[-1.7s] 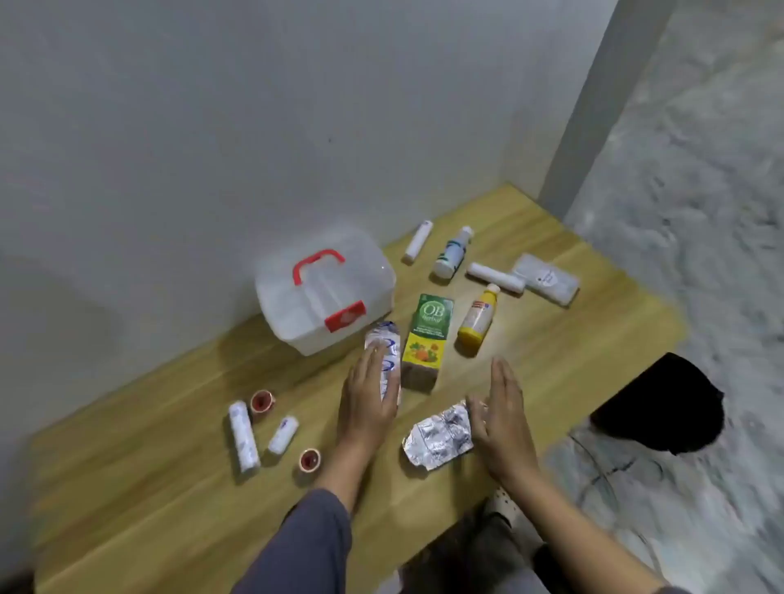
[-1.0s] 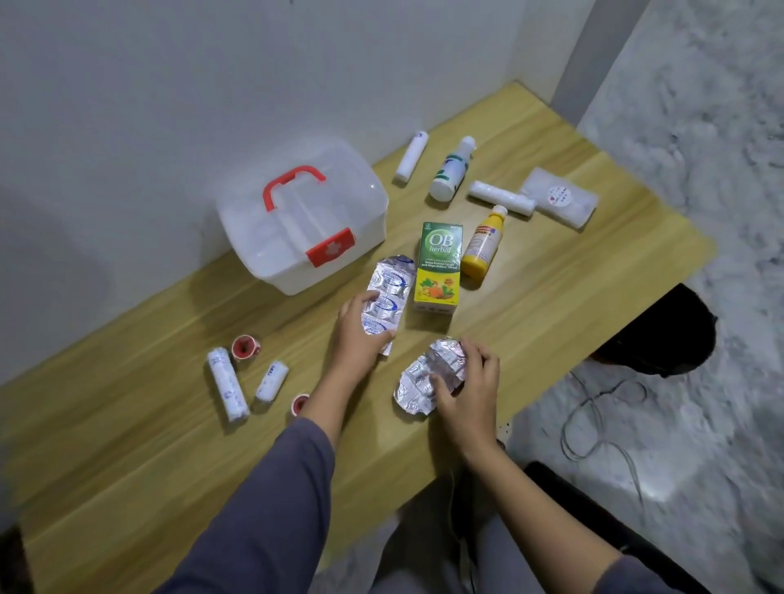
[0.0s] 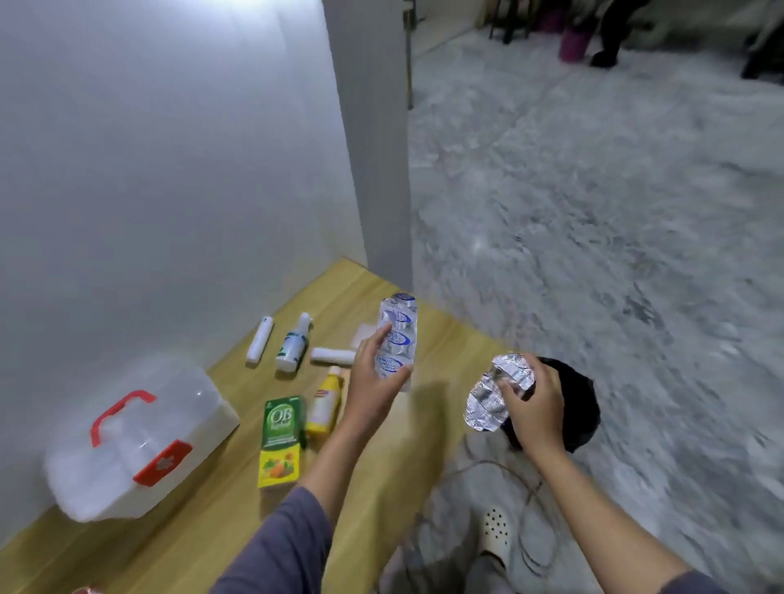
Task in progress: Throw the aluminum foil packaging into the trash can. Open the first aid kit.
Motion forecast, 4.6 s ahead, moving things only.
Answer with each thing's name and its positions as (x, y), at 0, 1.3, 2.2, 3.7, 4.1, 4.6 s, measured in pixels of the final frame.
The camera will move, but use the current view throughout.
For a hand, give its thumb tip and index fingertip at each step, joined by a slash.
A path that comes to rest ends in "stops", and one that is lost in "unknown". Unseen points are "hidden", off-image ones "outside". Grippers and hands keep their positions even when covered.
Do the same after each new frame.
crumpled silver foil pack: (496, 392) (567, 349) hidden hidden hidden hidden
clear first aid kit with red handle: (140, 441) (140, 441) (140, 441) (122, 451) (132, 444) (149, 439)
left hand: (409, 368)/(393, 327) (557, 314)/(535, 299) (165, 407)/(130, 373) (138, 503)/(75, 497) (138, 505)/(74, 494) (154, 507)/(73, 508)
right hand: (501, 385)/(516, 358) (582, 348)/(598, 332) (232, 391)/(214, 351) (108, 449)/(103, 441) (71, 360)/(61, 348) (131, 323)/(129, 311)

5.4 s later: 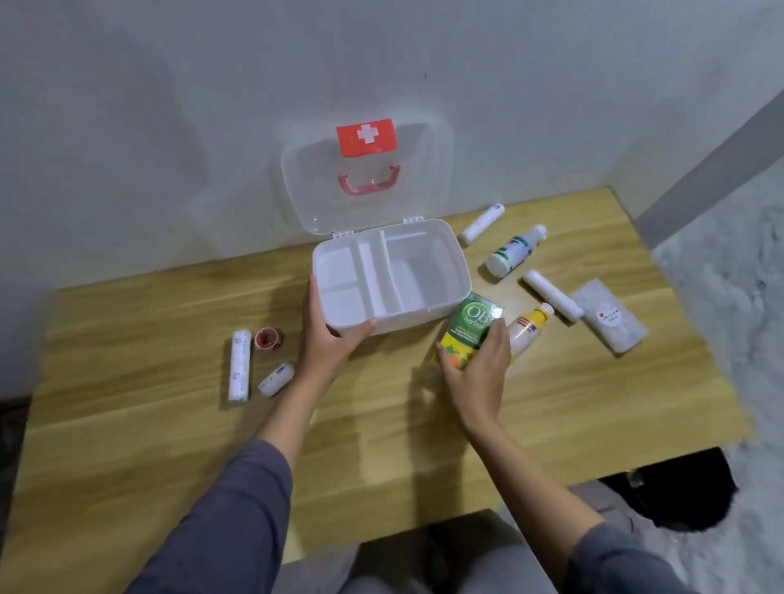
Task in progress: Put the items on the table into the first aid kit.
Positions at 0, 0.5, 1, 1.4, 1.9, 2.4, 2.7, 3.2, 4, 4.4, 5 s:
green and yellow medicine box: (469, 329) (483, 331) (510, 276) (429, 248) (417, 271) (407, 274) (412, 270) (405, 265) (418, 270) stops
flat white gauze packet: (609, 316) (609, 316) (609, 316) (609, 316) (609, 316) (609, 316) (609, 316) (609, 316) (608, 308) (534, 244) (408, 264)
right hand: (439, 344)/(497, 318) (457, 356)/(502, 312) (489, 301)/(517, 254) (442, 270)/(433, 221) (425, 279)/(416, 238) (408, 287)/(395, 254) (415, 289)/(420, 259) (400, 287)/(408, 249) (599, 332)/(622, 307) (531, 275)/(548, 233) (411, 286)/(394, 244)

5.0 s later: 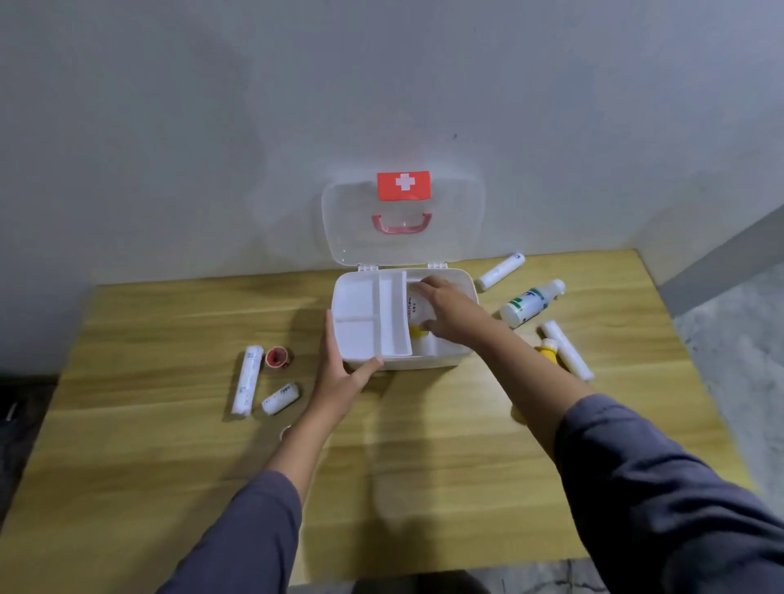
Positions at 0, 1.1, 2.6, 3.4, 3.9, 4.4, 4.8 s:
yellow bottle: (543, 360) (543, 360) (427, 334) stops
white bottle with green label: (530, 304) (530, 304) (530, 304) (537, 288) (531, 277) (458, 330) (456, 336)
right hand: (422, 326)/(411, 283) (418, 304)/(435, 286) (417, 338)/(424, 324) (516, 286)/(542, 286) (513, 276)/(534, 265) (450, 330)/(453, 314) (462, 326)/(465, 299)

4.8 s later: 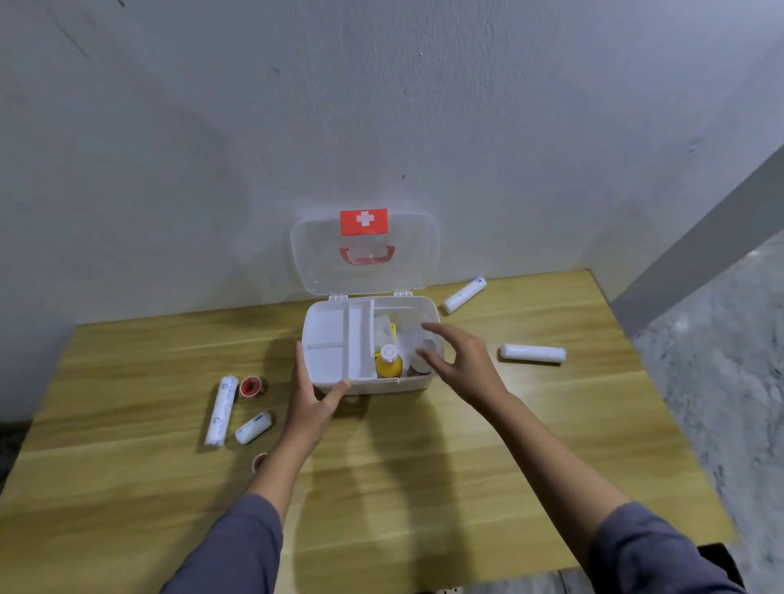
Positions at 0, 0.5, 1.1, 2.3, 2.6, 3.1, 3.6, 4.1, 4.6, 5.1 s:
white bandage roll: (533, 354) (531, 352) (454, 303) (430, 311) (426, 328) stops
white bandage roll: (464, 295) (464, 295) (462, 288) (430, 301) (412, 320) (400, 326) stops
long wrapped gauze roll: (222, 412) (222, 412) (222, 412) (222, 412) (222, 412) (222, 412) (228, 393) (205, 395) (316, 327) (333, 331)
short white gauze roll: (254, 427) (254, 427) (254, 427) (254, 427) (254, 427) (254, 427) (252, 427) (218, 413) (330, 354) (341, 357)
left hand: (349, 378)/(300, 339) (351, 377)/(300, 340) (346, 377)/(298, 340) (348, 377)/(299, 339) (347, 378)/(299, 340) (344, 380)/(289, 340) (267, 423)/(216, 393) (227, 415)/(195, 399) (334, 354)/(301, 324) (324, 360)/(310, 328)
right hand: (420, 348)/(422, 323) (525, 366)/(526, 346) (454, 306)/(450, 287) (414, 324)/(422, 304) (419, 334)/(420, 301) (432, 329)/(435, 306) stops

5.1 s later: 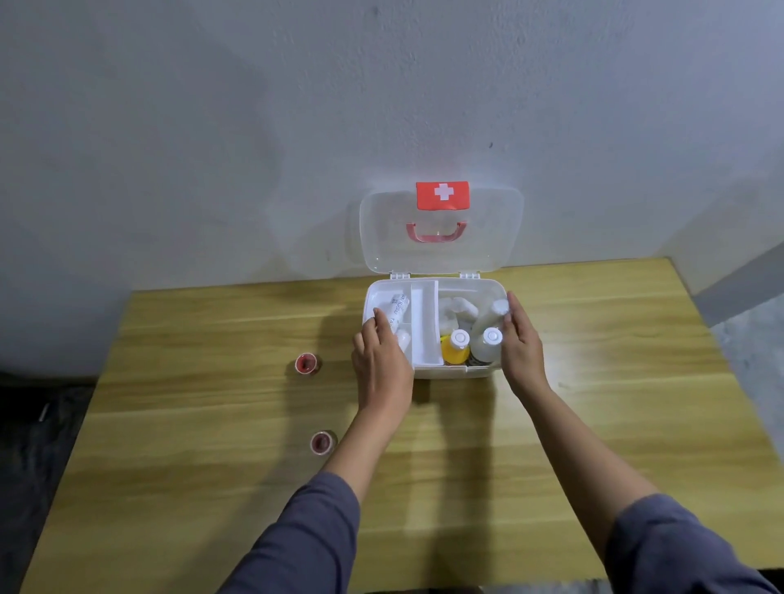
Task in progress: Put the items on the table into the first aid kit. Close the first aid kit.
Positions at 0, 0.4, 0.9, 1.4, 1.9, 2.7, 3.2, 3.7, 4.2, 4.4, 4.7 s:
long wrapped gauze roll: (396, 311) (429, 296) (431, 309) stops
red and white tape roll: (306, 364) (306, 364) (306, 364) (306, 364) (313, 355) (401, 289) (406, 279) stops
red and white tape roll: (322, 443) (322, 443) (322, 443) (320, 407) (317, 371) (392, 302) (381, 297) (390, 291) stops
left hand: (386, 342)/(372, 307) (420, 316)/(405, 291) (427, 327)/(417, 300) (350, 391)/(325, 367) (332, 358)/(307, 337) (403, 299)/(409, 276) (384, 316)/(383, 300) (376, 321)/(362, 298) (407, 369)/(361, 323) (410, 364)/(364, 322) (412, 364)/(374, 323)
right hand: (506, 314)/(508, 292) (505, 315)/(506, 293) (504, 314)/(505, 292) (504, 314)/(504, 293) (503, 312)/(506, 290) (504, 314)/(503, 291) (504, 312)/(503, 290) (510, 307)/(513, 280) (444, 206)/(440, 184) (446, 195)/(443, 184) (463, 265)/(456, 248)

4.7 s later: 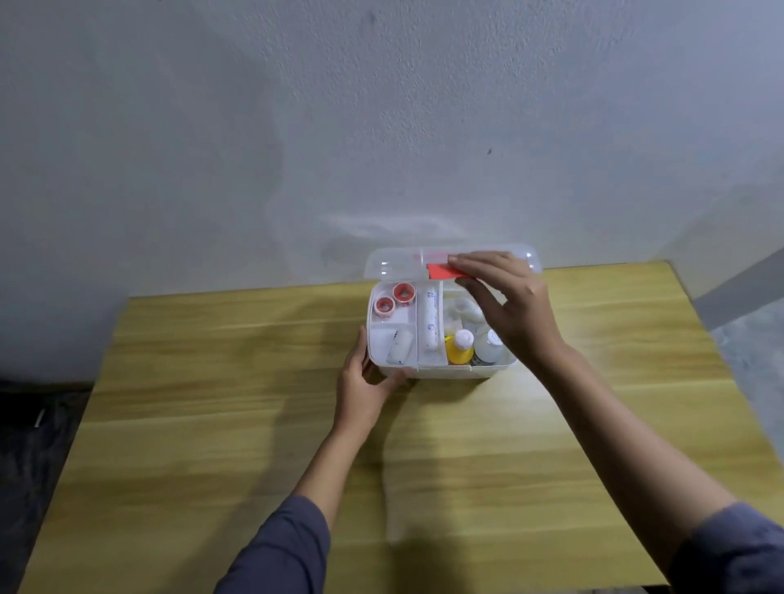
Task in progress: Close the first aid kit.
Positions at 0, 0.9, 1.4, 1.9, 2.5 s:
left hand: (410, 371)/(372, 329) (410, 363)/(376, 325) (413, 359)/(376, 323) (414, 350)/(375, 316) (426, 337)/(371, 294)
right hand: (461, 273)/(454, 255) (461, 364)/(461, 344) (452, 381)/(450, 358) (449, 352)/(454, 311) (474, 326)/(515, 283)

